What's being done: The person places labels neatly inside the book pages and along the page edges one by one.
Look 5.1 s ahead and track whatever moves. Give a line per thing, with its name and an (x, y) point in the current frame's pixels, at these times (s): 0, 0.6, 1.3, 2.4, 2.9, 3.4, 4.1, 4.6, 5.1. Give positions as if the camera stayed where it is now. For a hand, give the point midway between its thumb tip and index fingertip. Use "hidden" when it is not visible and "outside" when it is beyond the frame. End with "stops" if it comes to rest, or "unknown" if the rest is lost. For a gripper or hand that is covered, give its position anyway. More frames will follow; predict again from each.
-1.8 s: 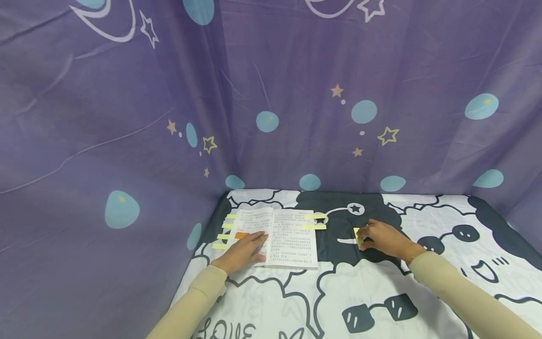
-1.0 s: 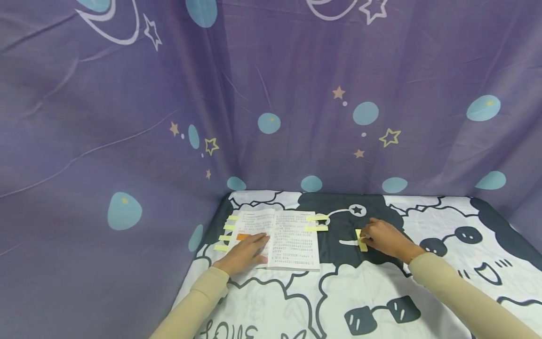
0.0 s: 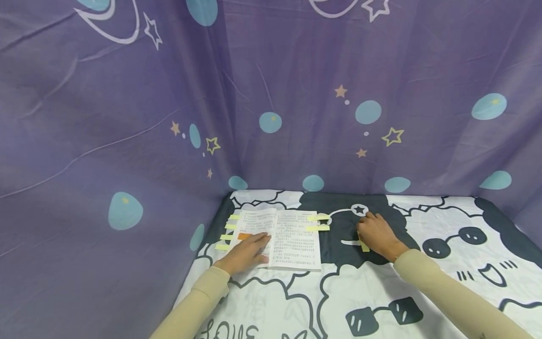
right hand: (356, 233) (356, 230) (357, 230) (357, 229) (357, 229) (358, 229) (358, 228) (355, 226) (349, 225)

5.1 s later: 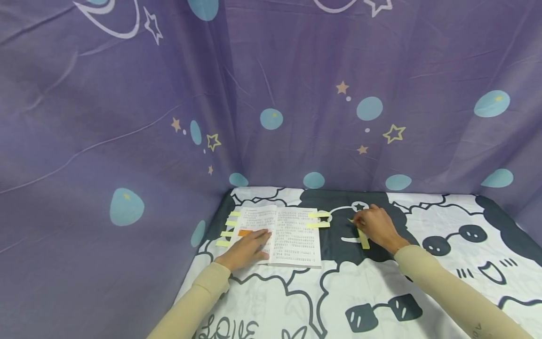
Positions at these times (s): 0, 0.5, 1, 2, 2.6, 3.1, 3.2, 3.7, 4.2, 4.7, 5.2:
yellow sticky label: (352, 221) (345, 223) (335, 226) (323, 232) (316, 235) (311, 238) (311, 238) (311, 239) (312, 238) (313, 238) (320, 239)
right hand: (349, 222) (342, 224) (333, 227) (318, 233) (311, 233) (308, 238) (308, 238) (306, 240) (310, 243) (312, 241) (334, 237)

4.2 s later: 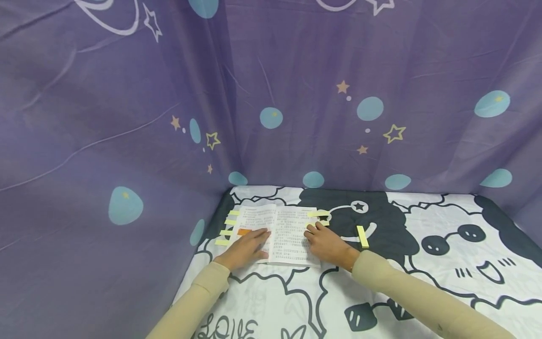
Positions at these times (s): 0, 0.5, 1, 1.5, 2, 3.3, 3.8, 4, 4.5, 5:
right hand: (309, 243) (311, 240) (333, 237) (354, 239) (359, 245) (355, 234) (353, 230) (354, 230) stops

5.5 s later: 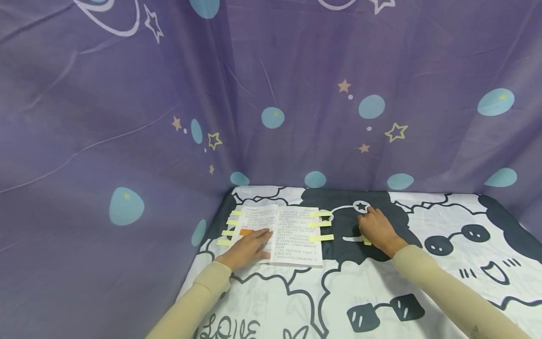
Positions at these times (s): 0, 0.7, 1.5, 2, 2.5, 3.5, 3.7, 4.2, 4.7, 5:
yellow sticky label: hidden hidden (363, 227) (360, 224) (356, 225) (341, 231) (337, 233) (333, 237) (328, 240) (324, 244)
right hand: (357, 224) (359, 227) (360, 224) (357, 224) (349, 226) (338, 232) (335, 234) (330, 238) (324, 242) (319, 245)

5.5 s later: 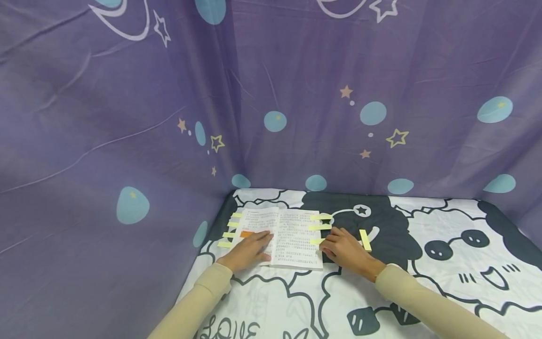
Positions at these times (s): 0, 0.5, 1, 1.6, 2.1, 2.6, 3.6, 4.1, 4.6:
yellow sticky label: (317, 242) (317, 242) (317, 242) (317, 242) (317, 242) (317, 242) (317, 242) (321, 230) (301, 208)
yellow sticky label: (319, 250) (316, 253) (314, 254) (313, 254) (312, 254) (317, 253) (322, 251) (315, 238) (288, 208)
printed book page: (300, 238) (300, 238) (300, 238) (300, 238) (300, 238) (300, 238) (299, 238) (297, 230) (291, 226)
right hand: (315, 250) (311, 252) (310, 253) (309, 254) (310, 256) (317, 252) (360, 242) (356, 246) (358, 248)

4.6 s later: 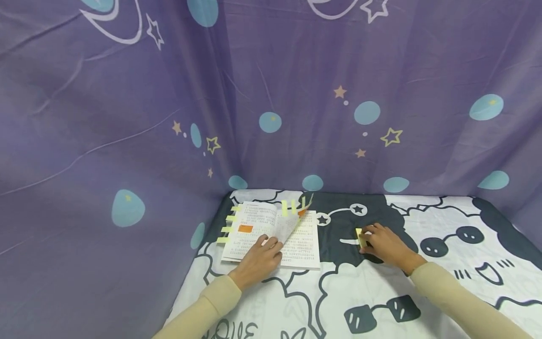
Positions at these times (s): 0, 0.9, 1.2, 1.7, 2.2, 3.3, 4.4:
printed book page: (288, 226) (254, 229) stops
right hand: (355, 246) (356, 241) (355, 236) (354, 232) stops

